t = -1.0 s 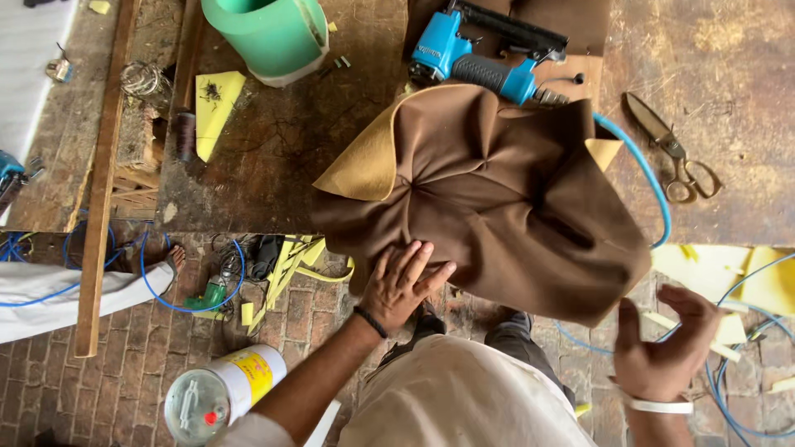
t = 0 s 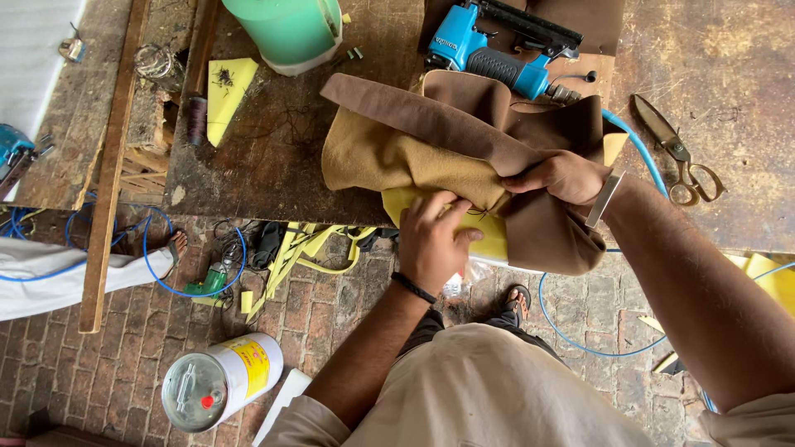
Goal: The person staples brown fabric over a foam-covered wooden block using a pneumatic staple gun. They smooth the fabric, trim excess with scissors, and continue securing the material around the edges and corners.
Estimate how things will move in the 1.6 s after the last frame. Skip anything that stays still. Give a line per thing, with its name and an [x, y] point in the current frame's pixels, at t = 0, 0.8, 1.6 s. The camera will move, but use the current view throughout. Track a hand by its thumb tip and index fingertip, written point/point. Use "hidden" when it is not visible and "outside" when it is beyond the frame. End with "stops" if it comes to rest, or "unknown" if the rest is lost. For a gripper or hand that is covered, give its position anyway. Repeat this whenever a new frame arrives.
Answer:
brown fabric with tan backing: [472, 161] [476, 172] [487, 175]
thin dark thread: [482, 211] [478, 241] [482, 277]
left hand: [479, 226]/[467, 204] [471, 259]/[468, 257] [474, 316]/[469, 323]
right hand: [509, 183]/[495, 178] [606, 129]/[606, 124] [495, 243]/[492, 251]

